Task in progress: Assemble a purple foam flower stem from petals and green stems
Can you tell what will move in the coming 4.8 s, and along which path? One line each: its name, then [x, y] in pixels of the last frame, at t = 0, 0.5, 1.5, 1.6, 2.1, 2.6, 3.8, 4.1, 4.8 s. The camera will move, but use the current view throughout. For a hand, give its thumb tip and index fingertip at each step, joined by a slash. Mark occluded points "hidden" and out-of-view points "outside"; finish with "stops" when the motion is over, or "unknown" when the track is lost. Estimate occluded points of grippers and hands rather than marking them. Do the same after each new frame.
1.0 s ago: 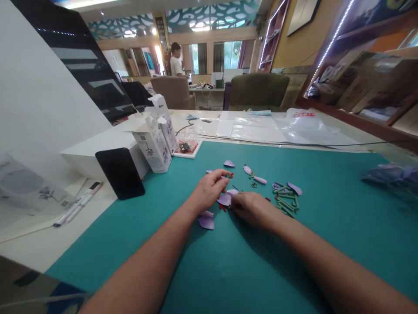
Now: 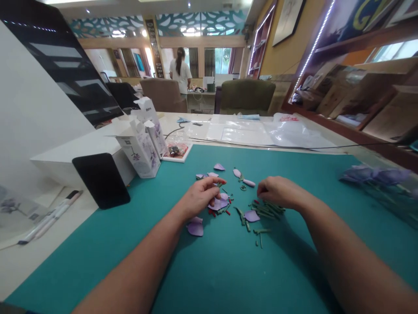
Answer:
long green flower stem: [218, 184] [218, 184] [219, 186] [219, 186] [220, 188] [223, 190] stops
short green stem segment: hidden [256, 204] [237, 181] [237, 181] [238, 184] [233, 184] [230, 187] stops
left hand: [220, 189]/[226, 184] [221, 192]/[226, 185] [225, 189]/[226, 188] [225, 190]/[226, 189] [224, 190]/[228, 189] [227, 193]/[230, 196] [224, 191]/[223, 203] [224, 192]/[223, 204] [227, 192]/[229, 200]
right hand: [262, 196]/[259, 199] [260, 202]/[255, 204] [234, 184]/[232, 182] [234, 183]/[232, 182] [235, 178]/[236, 186] [237, 173]/[239, 189] [234, 176]/[235, 191] [232, 177]/[234, 192] [231, 180]/[236, 195]

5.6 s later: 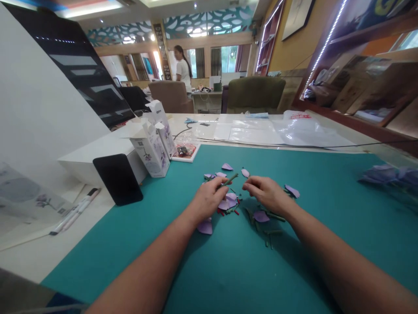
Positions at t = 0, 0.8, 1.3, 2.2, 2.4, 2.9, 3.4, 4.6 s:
long green flower stem: [222, 186] [227, 187] [225, 186] [228, 192] [229, 191] [230, 191] [230, 192] [223, 194]
short green stem segment: [232, 178] [235, 181] [234, 181] [236, 187] [237, 187] [235, 188] [234, 189] [231, 188]
small red connector pin: hidden [239, 202] [240, 194] [240, 184] [240, 184] [238, 186] stops
left hand: [227, 188]/[234, 187] [229, 189]/[233, 193] [228, 188]/[234, 185] [234, 190]/[238, 196] [234, 190]/[238, 196] [233, 190]/[236, 198] [234, 190]/[236, 199] [230, 199]/[236, 201]
right hand: [243, 185]/[244, 193] [242, 199]/[242, 201] [245, 192]/[239, 193] [239, 180]/[243, 185] [239, 180]/[243, 185] [237, 181]/[241, 186] [237, 183]/[240, 188] [239, 176]/[235, 184]

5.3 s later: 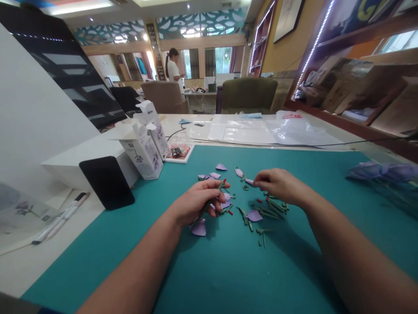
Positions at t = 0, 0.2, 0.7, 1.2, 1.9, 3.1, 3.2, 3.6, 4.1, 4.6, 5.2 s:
long green flower stem: [208, 203] [208, 203] [210, 202] [212, 195] [217, 191] stops
short green stem segment: hidden hidden [260, 209] [241, 188] [234, 180] [233, 183] stops
left hand: [223, 195]/[230, 188] [223, 195]/[230, 187] [223, 197]/[230, 187] [224, 199]/[232, 188] [224, 188]/[230, 193] [225, 190]/[222, 200] stops
right hand: [256, 184]/[255, 189] [268, 200]/[264, 203] [268, 206]/[264, 208] [238, 189]/[235, 183] [239, 175]/[240, 176] [233, 179]/[232, 186] [233, 180]/[232, 187] [233, 181]/[233, 188] [231, 183]/[231, 183] [230, 183]/[234, 191] [228, 184]/[233, 193]

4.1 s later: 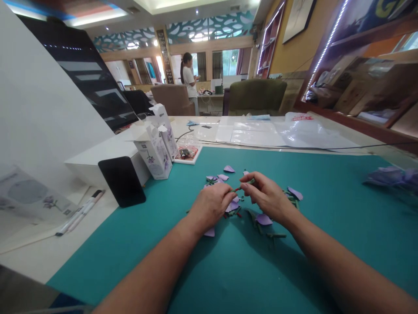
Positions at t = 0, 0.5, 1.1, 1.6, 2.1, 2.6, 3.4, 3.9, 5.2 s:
long green flower stem: [227, 194] [226, 194] [226, 194] [227, 194] [228, 194] [222, 191] [222, 188] [221, 190] [215, 197]
short green stem segment: [246, 185] [245, 187] [244, 187] [243, 187] [242, 186] [233, 176] [233, 176] [233, 184] [235, 189]
small red connector pin: hidden hidden hidden hidden hidden hidden [238, 213] [238, 208] [239, 187]
left hand: [235, 194]/[230, 201] [234, 193]/[229, 200] [234, 194]/[230, 201] [235, 194]/[230, 202] [234, 194]/[233, 200] [227, 193]/[236, 188] [226, 191]/[233, 183] [226, 190]/[227, 195] [233, 193]/[235, 194]
right hand: [241, 185]/[241, 185] [240, 184]/[244, 193] [238, 186]/[243, 195] [238, 185]/[242, 195] [239, 186]/[243, 195] [241, 195]/[239, 200] [244, 213]/[242, 216] [245, 211]/[241, 214] [238, 185]/[242, 189]

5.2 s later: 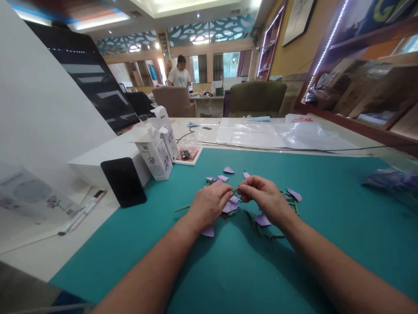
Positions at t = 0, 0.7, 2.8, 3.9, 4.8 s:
long green flower stem: [214, 198] [214, 199] [221, 181] [228, 213] [225, 216]
short green stem segment: [234, 190] [235, 192] [226, 177] [242, 176] [240, 179]
small red connector pin: [238, 188] [237, 191] [229, 175] [247, 168] [244, 170]
left hand: [233, 193]/[234, 194] [233, 193]/[232, 197] [226, 181]/[229, 184] [141, 180]/[99, 177] [142, 184]/[102, 181]
right hand: [237, 186]/[241, 190] [237, 186]/[240, 191] [249, 204]/[243, 199] [209, 230]/[210, 238] [205, 235]/[209, 243]

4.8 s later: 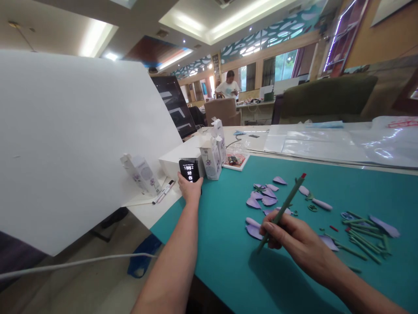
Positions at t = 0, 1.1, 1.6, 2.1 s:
long green flower stem: [281, 213] [275, 203] [286, 199] [290, 203]
short green stem segment: [292, 194] [276, 192] hidden hidden
short green stem segment: [298, 183] [276, 181] [291, 195] [293, 202]
small red connector pin: [304, 175] [277, 173] [295, 192] hidden
left hand: [201, 178]/[178, 171] [285, 178]/[286, 182] [293, 195]/[298, 201] [290, 204]/[293, 215]
right hand: [263, 221]/[262, 233] [262, 215]/[268, 231] [309, 191]/[305, 194] [294, 201]/[296, 206]

